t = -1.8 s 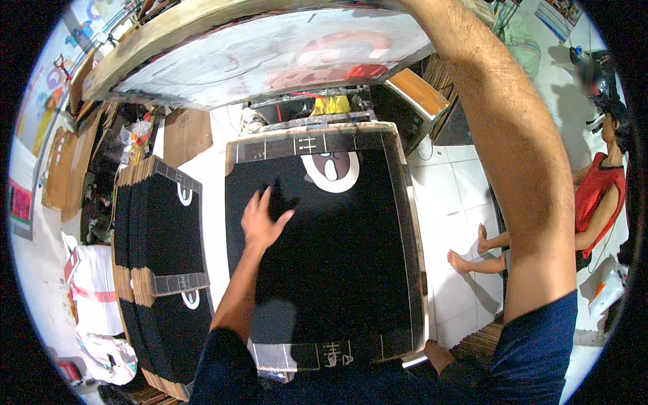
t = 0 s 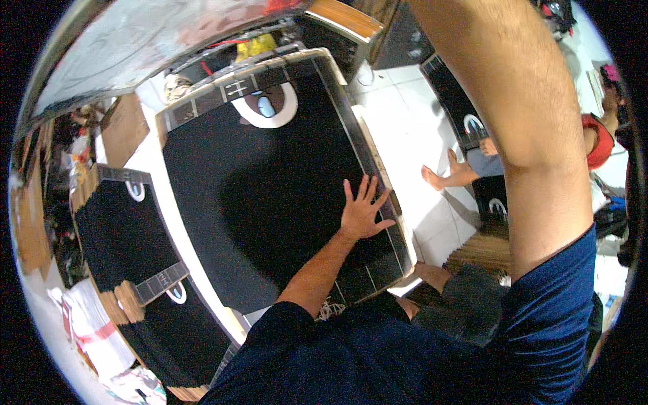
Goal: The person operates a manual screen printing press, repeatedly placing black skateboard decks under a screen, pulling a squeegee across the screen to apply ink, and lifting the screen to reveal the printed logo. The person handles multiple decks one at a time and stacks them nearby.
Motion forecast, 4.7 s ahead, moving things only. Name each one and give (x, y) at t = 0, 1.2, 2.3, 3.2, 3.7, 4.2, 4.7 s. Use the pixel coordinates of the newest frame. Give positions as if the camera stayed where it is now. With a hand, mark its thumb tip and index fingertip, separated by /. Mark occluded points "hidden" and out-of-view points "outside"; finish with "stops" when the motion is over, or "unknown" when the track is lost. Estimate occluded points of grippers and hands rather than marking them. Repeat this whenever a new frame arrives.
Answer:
wood-framed printing screen: (162, 40) (263, 154) (261, 156) (259, 155) (237, 147) (186, 70) (217, 23)
small squeegee: hidden (284, 64) (305, 100) (287, 55) (283, 51) stops
left hand: (392, 222)/(388, 188) (279, 242)/(247, 229) (281, 243)/(251, 229) (267, 247)/(252, 232) (254, 229)/(210, 210) (276, 308)/(276, 310) (285, 316)/(281, 313)

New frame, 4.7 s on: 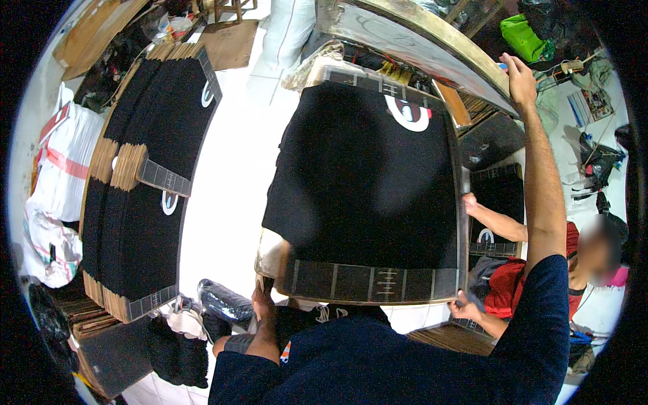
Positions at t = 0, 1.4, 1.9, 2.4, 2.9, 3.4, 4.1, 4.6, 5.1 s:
wood-framed printing screen: (425, 46) (420, 45) (417, 44) (402, 42) (429, 42) (381, 135) (361, 143) stops
small squeegee: (456, 92) (456, 92) (456, 92) (456, 92) (456, 92) (456, 92) (421, 102) (425, 112) (426, 125)
board with black fabric and eye logo: hidden (290, 197) (356, 191) (356, 186) (360, 185) (365, 188) stops
left hand: (266, 289)/(261, 285) (183, 257)/(187, 260) (264, 243)/(246, 251) (264, 237)/(243, 240) (266, 222)/(242, 222) (297, 165)/(304, 174) (342, 216)/(331, 187) (343, 217)/(336, 186) (342, 211)/(336, 186)
right hand: (503, 54)/(501, 57) (505, 47)/(504, 54) (505, 41)/(503, 47) (507, 29)/(506, 38) (503, 47)/(500, 53) (417, 169)/(420, 163) (418, 109)/(420, 100) (422, 120)/(422, 111) (423, 140)/(422, 131)

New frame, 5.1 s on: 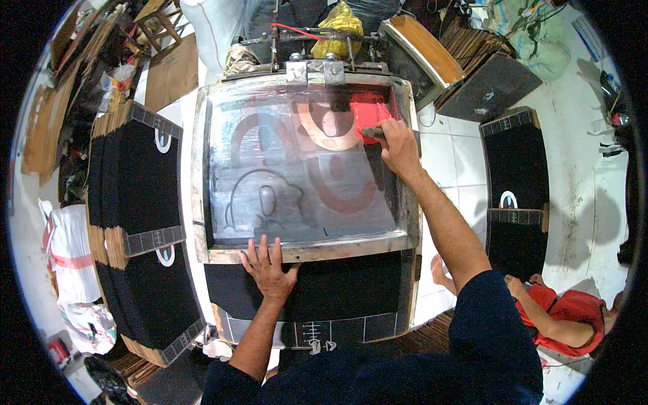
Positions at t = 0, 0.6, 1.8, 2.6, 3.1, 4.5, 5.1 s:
wood-framed printing screen: (306, 167) (303, 167) (275, 32) (285, 26) (262, 14) (265, 17) (295, 173)
small squeegee: (374, 132) (376, 106) hidden hidden hidden hidden (407, 87)
board with black fabric and eye logo: hidden hidden hidden (160, 276) (129, 277) (309, 212) (312, 237)
left hand: (296, 260)/(277, 242) (286, 264)/(279, 245) (260, 311)/(258, 297) (119, 303)/(120, 306) (105, 364)/(114, 369) (228, 280)/(207, 279) (158, 255)/(184, 222)
right hand: (386, 140)/(381, 129) (383, 111)/(377, 93) outside outside outside unknown

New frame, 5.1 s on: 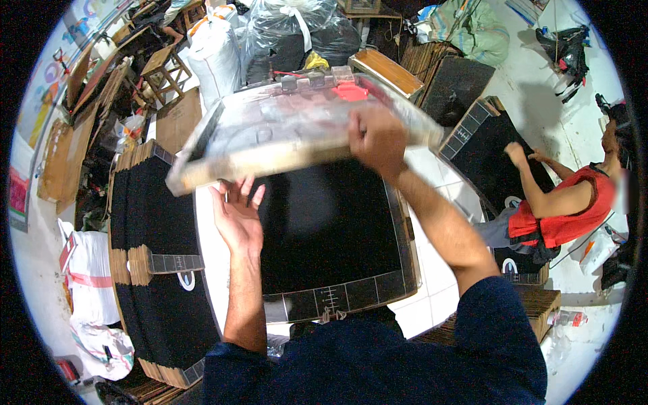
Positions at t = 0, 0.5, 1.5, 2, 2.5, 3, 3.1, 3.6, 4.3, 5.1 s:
wood-framed printing screen: (299, 127) (311, 154) (306, 158) (301, 157) (302, 155) (300, 151) (300, 152) (304, 152) (306, 152) (289, 81)
small squeegee: (342, 75) (342, 75) (332, 92) (333, 96) (344, 121) (344, 113) (341, 104) (352, 119) (341, 99) (341, 99)
left hand: (208, 195)/(227, 177) (284, 238)/(268, 236) (307, 248)/(287, 229) (307, 246)/(290, 225) (302, 240)/(291, 223) (298, 238)/(291, 222) (297, 238)/(291, 222) (297, 238)/(290, 223) (297, 236)/(289, 221) (230, 283)/(202, 265)
right hand: (353, 119)/(356, 119) (349, 114)/(347, 94) (351, 113)/(343, 106) (352, 106)/(345, 98) (363, 135)/(357, 127) (357, 120)/(352, 111) (351, 110)/(346, 101) (360, 127)/(353, 116) (361, 132)/(360, 120) (369, 40)/(375, 42)

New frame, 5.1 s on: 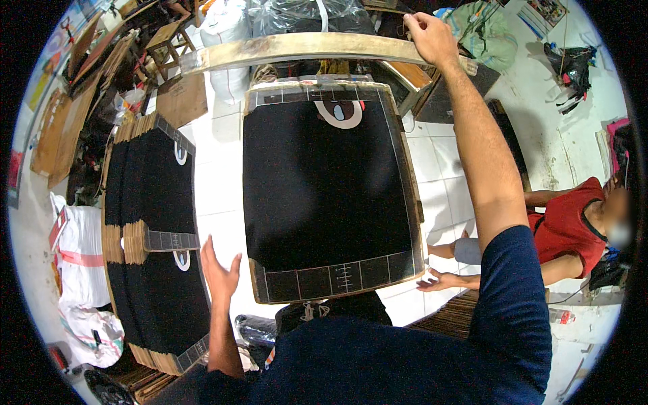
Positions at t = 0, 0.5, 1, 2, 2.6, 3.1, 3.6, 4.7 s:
wood-framed printing screen: (314, 51) (333, 45) (311, 68) (313, 140) (313, 145) (317, 143) (319, 119) (319, 119)
dark prop stick: hidden hidden hidden (401, 239) (442, 185) (414, 199) (421, 204) hidden
left hand: (238, 256)/(208, 234) (277, 257)/(250, 240) (342, 129)/(322, 122) (277, 209)/(280, 213) (288, 203)/(299, 207) (284, 207)/(311, 200) (301, 231)/(302, 234) (204, 290)/(207, 292)
right hand: (406, 17)/(409, 21) (416, 7)/(419, 9) (405, 36)/(406, 37) (395, 233)/(390, 234) (459, 143)/(454, 140) (384, 200)/(388, 200) (378, 211)/(385, 202) (207, 203)/(207, 197)

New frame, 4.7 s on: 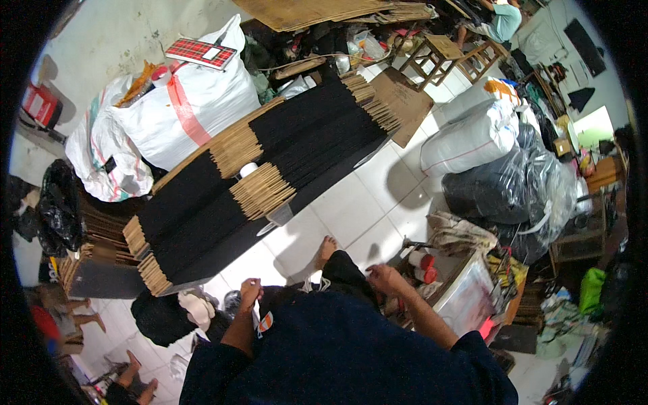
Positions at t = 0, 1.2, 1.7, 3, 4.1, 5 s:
bundle of boards with black fabric: (324, 162) (324, 162) (336, 173) (359, 166) (331, 270) (330, 319)
left hand: (259, 278)/(257, 279) (257, 210)/(241, 218) (249, 207)/(232, 213) (353, 162)/(351, 194) (364, 258)/(360, 265) (410, 271)/(402, 275)
right hand: (367, 279)/(368, 270) (408, 137)/(395, 119) (408, 132)/(398, 128) (436, 139)/(420, 132) (381, 200)/(360, 206) (403, 280)/(380, 281)

